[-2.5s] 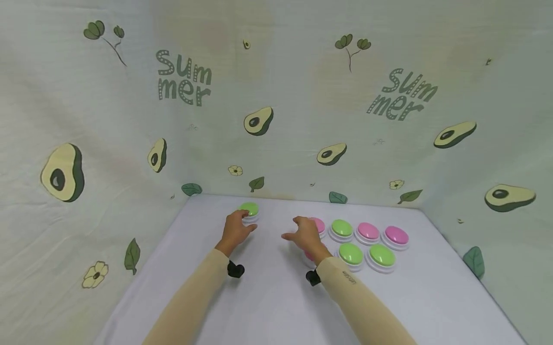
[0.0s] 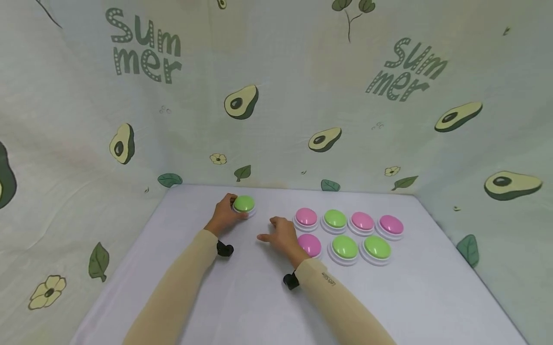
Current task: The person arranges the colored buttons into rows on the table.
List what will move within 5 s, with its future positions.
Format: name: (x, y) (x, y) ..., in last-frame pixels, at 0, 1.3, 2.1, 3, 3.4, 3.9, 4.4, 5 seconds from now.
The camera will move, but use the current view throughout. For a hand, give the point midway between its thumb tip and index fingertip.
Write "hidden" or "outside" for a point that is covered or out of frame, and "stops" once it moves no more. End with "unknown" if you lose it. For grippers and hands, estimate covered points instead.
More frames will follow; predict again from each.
green button with white base: (244, 206) (253, 228) (255, 243) (253, 244) (255, 245) (256, 246) (256, 245) (260, 249)
left hand: (241, 207) (250, 230) (250, 246) (249, 247) (247, 247) (247, 249) (247, 249) (250, 252)
right hand: (264, 231) (266, 236) (260, 247) (259, 249) (259, 248) (262, 250) (262, 249) (266, 252)

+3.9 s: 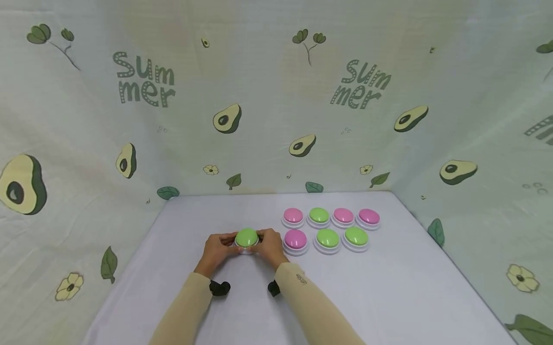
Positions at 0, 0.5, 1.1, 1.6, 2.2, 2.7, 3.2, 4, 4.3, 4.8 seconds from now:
green button with white base: (246, 241) (247, 240) (250, 243) (264, 233) (292, 227) (313, 225) (333, 223) (370, 225) (379, 227) (391, 231)
left hand: (239, 244) (239, 244) (242, 247) (257, 238) (285, 230) (306, 229) (326, 228) (364, 233) (371, 235) (387, 244)
right hand: (252, 244) (252, 244) (255, 245) (269, 236) (298, 230) (320, 228) (340, 227) (378, 229) (388, 231) (398, 237)

